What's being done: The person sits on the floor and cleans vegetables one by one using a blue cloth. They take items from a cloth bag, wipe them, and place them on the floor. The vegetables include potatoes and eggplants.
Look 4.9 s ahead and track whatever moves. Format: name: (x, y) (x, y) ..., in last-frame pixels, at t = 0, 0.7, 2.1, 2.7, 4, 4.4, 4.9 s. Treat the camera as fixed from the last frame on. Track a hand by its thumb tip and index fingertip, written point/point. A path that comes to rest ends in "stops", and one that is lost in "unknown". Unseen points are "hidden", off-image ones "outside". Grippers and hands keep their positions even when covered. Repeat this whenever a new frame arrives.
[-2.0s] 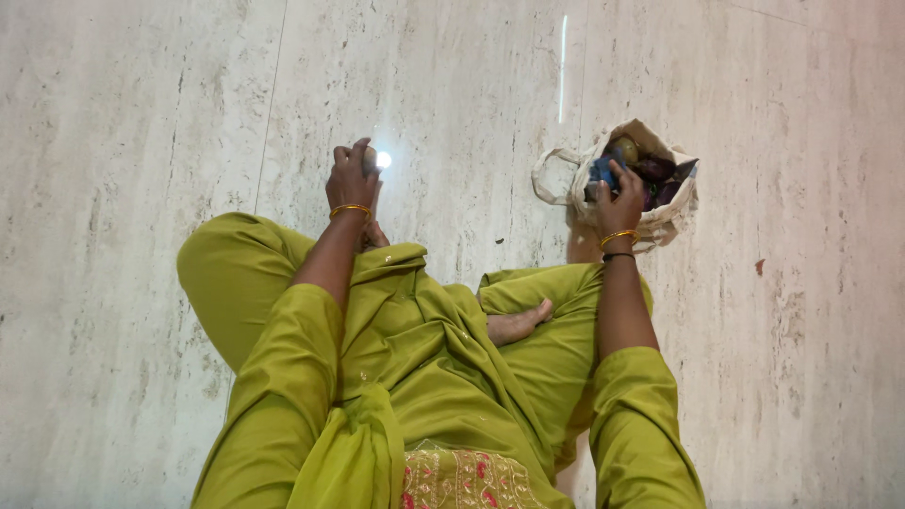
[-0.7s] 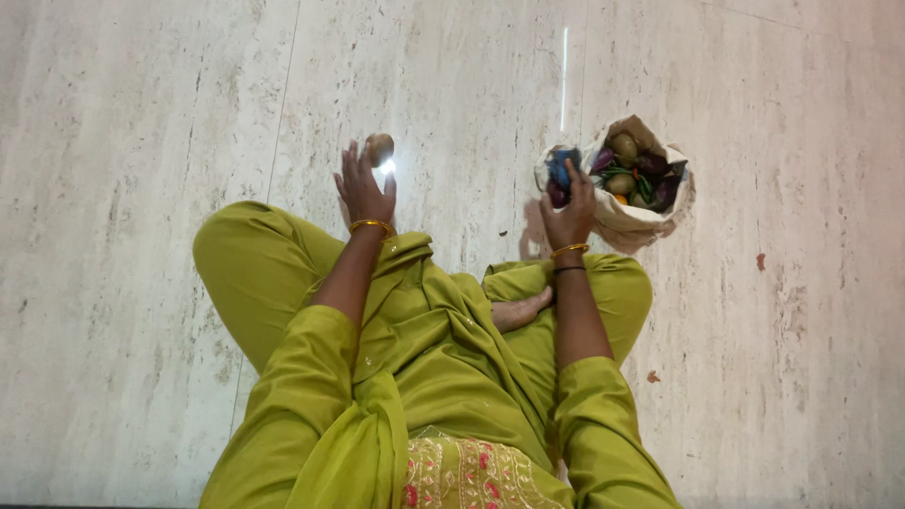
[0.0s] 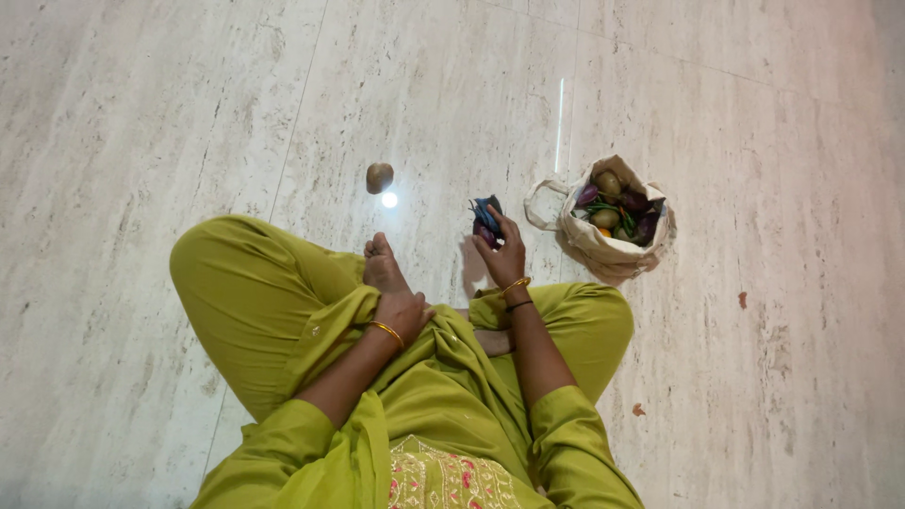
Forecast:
blue cloth: (486, 213) (438, 249) (422, 260) (424, 260) (443, 260) (426, 268) (425, 272)
small purple eggplant: (485, 233) (413, 270) (422, 278) (427, 281) (430, 278) (421, 274) (422, 263)
left hand: (433, 310)/(417, 307) (403, 243)/(413, 244) (409, 247)/(427, 266) (416, 247)/(434, 267) (420, 252)/(438, 270) (406, 249)/(423, 257) (401, 249)/(424, 255)
right hand: (474, 238)/(489, 205) (449, 256)/(445, 245) (435, 270)/(425, 256) (435, 267)/(433, 254) (449, 261)/(443, 247) (437, 270)/(428, 256) (434, 274)/(425, 260)

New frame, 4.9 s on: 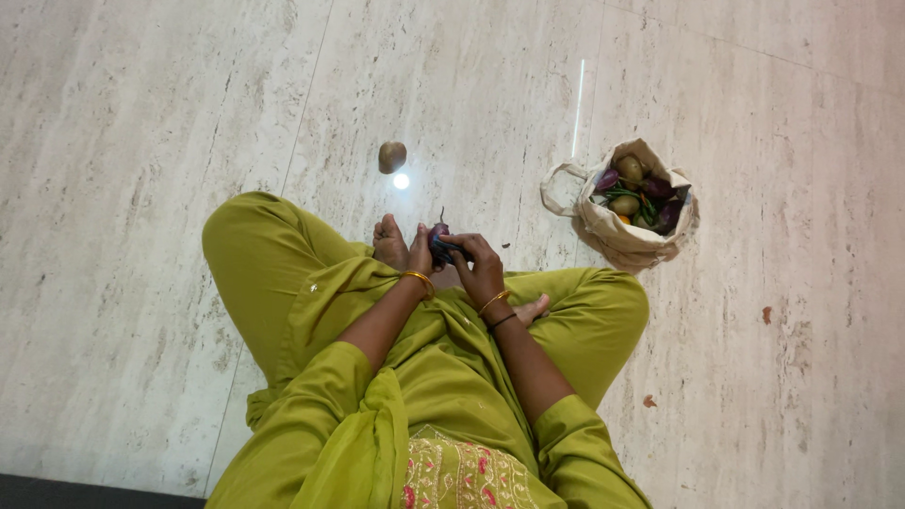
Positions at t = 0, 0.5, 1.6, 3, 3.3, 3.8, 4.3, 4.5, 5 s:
blue cloth: (444, 249) (448, 249) (470, 231) (468, 233) (449, 248) (464, 244) (475, 241) (484, 238) (504, 224)
small purple eggplant: (438, 239) (442, 247) (456, 246) (455, 242) (437, 229) (451, 232) (461, 247) (465, 248) (441, 222)
left hand: (417, 223)/(440, 231) (424, 226)/(445, 235) (449, 221)/(462, 246) (449, 219)/(459, 238) (417, 216)/(447, 220) (435, 220)/(456, 243) (456, 222)/(461, 234) (454, 226)/(469, 247) (451, 218)/(446, 221)
right hand: (453, 251)/(445, 237) (457, 250)/(449, 235) (476, 231)/(468, 212) (471, 233)/(466, 221) (455, 249)/(446, 236) (461, 246)/(458, 231) (475, 240)/(472, 229) (480, 238)/(477, 224) (505, 223)/(502, 205)

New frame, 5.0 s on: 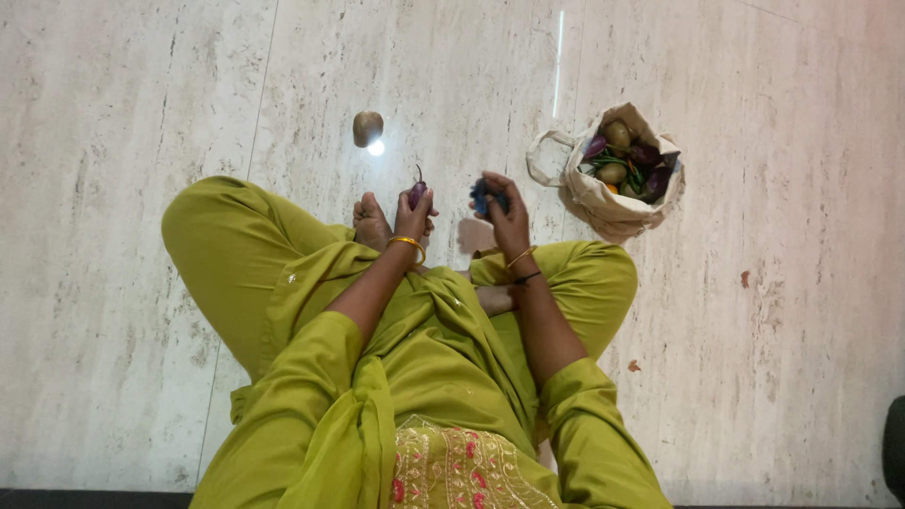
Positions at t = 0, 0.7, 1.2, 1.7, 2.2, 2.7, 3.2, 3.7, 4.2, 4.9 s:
blue cloth: (486, 199) hidden hidden (625, 170) (511, 221) (448, 226) (431, 226) (432, 220) (429, 225) (442, 213)
small purple eggplant: (419, 197) (436, 121) stops
small purple eggplant: (595, 147) hidden hidden (612, 166) (485, 214) (439, 239) (432, 230) (425, 220) (417, 211) (426, 222)
left hand: (429, 191)/(423, 194) (445, 141)/(446, 105) (450, 178)/(450, 137) (428, 180)/(391, 143) (436, 211)/(451, 212) (434, 210)/(445, 223) (415, 201)/(421, 209) (418, 201)/(433, 208) (404, 188)/(422, 203) (422, 191)/(432, 204)
right hand: (487, 198)/(484, 179) (590, 145)/(588, 133) (601, 161)/(606, 141) (599, 170)/(629, 163) (481, 231)/(499, 206) (452, 237)/(437, 207) (431, 234)/(428, 215) (434, 233)/(430, 221) (428, 235)/(424, 222) (441, 219)/(439, 209)

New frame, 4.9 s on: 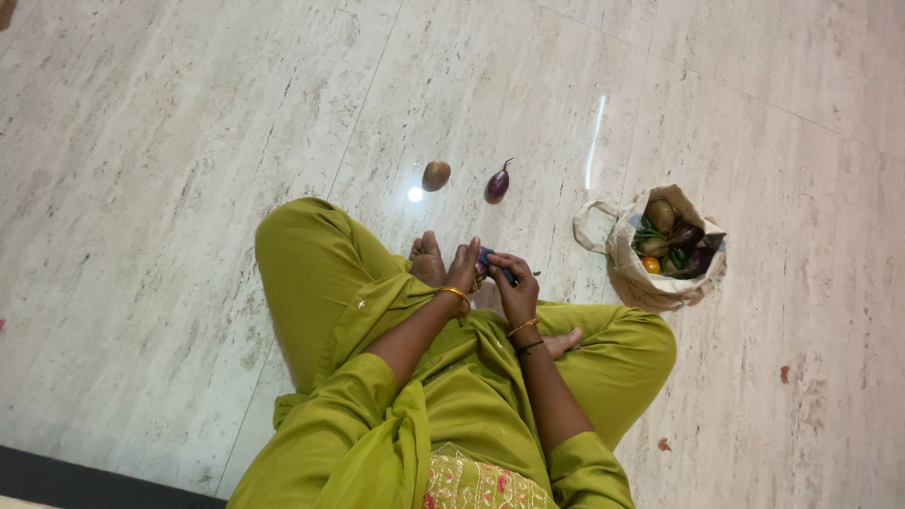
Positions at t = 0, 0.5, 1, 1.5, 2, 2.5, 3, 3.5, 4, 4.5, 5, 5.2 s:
blue cloth: (493, 262) (500, 265) (503, 262) (503, 264) (495, 264) (517, 259) (497, 251) (507, 252) (493, 238) (488, 233) (489, 238) (474, 252)
small purple eggplant: (479, 267) (487, 267) (489, 268) (490, 273) (481, 272) (498, 266) (491, 265) (492, 257) (481, 251) (476, 247) (475, 252) (474, 243)
left hand: (474, 240)/(480, 253) (484, 244)/(489, 248) (482, 245)/(491, 257) (483, 245)/(488, 258) (470, 239)/(480, 255) (487, 251)/(499, 251) (483, 242)/(485, 248) (502, 251)/(500, 250) (468, 228)/(485, 251) (462, 228)/(482, 244) (458, 229)/(482, 247) (452, 229)/(477, 248)
right hand: (492, 267)/(492, 257) (496, 267)/(497, 256) (501, 265)/(500, 253) (498, 267)/(500, 252) (493, 269)/(493, 252) (513, 263)/(515, 245) (502, 260)/(499, 242) (512, 257)/(509, 239) (501, 249)/(500, 228) (498, 245)/(496, 223) (497, 248)/(494, 227) (485, 262)/(481, 242)

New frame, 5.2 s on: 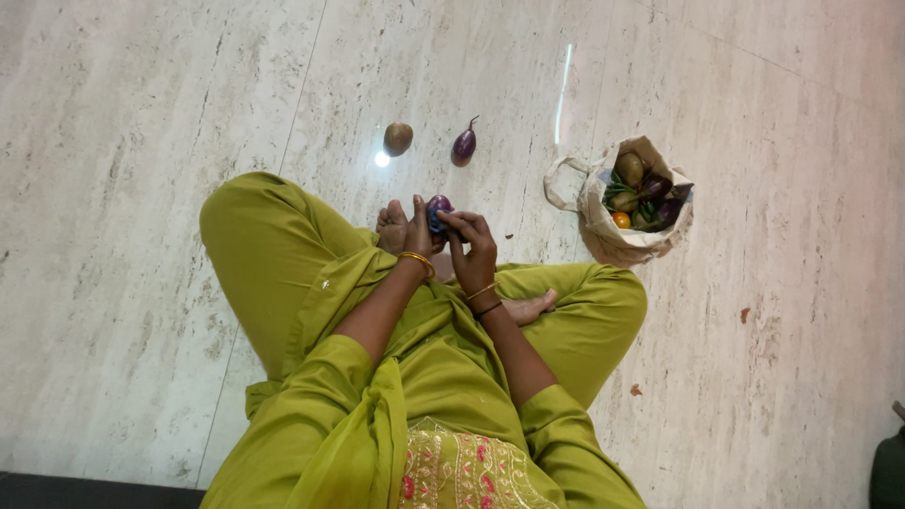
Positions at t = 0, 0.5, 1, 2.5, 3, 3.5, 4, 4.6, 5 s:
blue cloth: (438, 222) (446, 223) (455, 216) (460, 224) (456, 235) (480, 223) (489, 171) (459, 146) (436, 143)
small purple eggplant: (464, 144) (464, 144) (464, 144) (464, 144) (464, 144) (464, 144) (464, 144) (446, 124) (442, 117)
small purple eggplant: (438, 209) (433, 215) (445, 225) (442, 216) (436, 213) (469, 206) (477, 153) stops
left hand: (414, 196)/(442, 214) (412, 195)/(434, 208) (433, 201)/(450, 208) (427, 198)/(447, 213) (423, 203)/(435, 202) (466, 220)/(457, 198) (465, 230)/(464, 223) (466, 240)/(466, 231) (467, 240)/(470, 234)
right hand: (450, 232)/(445, 212) (447, 230)/(443, 208) (459, 221)/(459, 205) (463, 226)/(460, 210) (468, 232)/(451, 217) (463, 217)/(482, 190) (492, 175)/(493, 145) (470, 164)/(451, 125) (434, 148)/(429, 123)

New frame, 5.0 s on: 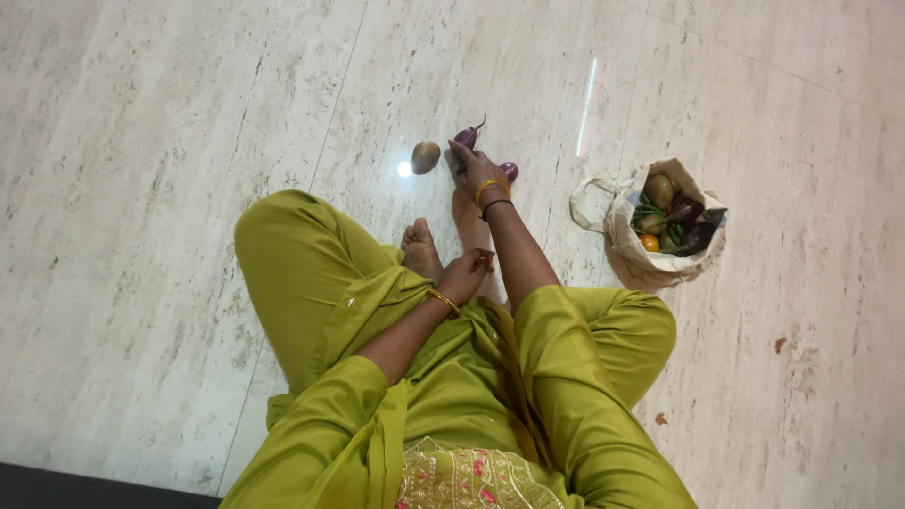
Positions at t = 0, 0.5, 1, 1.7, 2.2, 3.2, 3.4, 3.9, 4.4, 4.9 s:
blue cloth: (458, 164) (466, 174) (468, 181) (473, 183) (600, 219) (548, 264) (615, 234) (619, 236) (609, 253) (513, 275)
small purple eggplant: (465, 140) (472, 156) (478, 162) (480, 171) (471, 176) stops
dark purple eggplant: (684, 211) (684, 211) (684, 211) (684, 211) (684, 211) (684, 211) (671, 218) (647, 230) (621, 261) (512, 308)
cream cloth bag: (666, 223) (666, 223) (666, 223) (666, 223) (665, 226) (621, 239) stops
right hand: (456, 169)/(451, 143) (475, 188)/(468, 162) (466, 185)/(463, 161) (477, 194)/(473, 169) (592, 226)/(600, 215) (549, 268)/(547, 250) (617, 233)/(620, 216) (622, 227)/(626, 215) (619, 248)/(615, 225) (519, 276)/(512, 247)

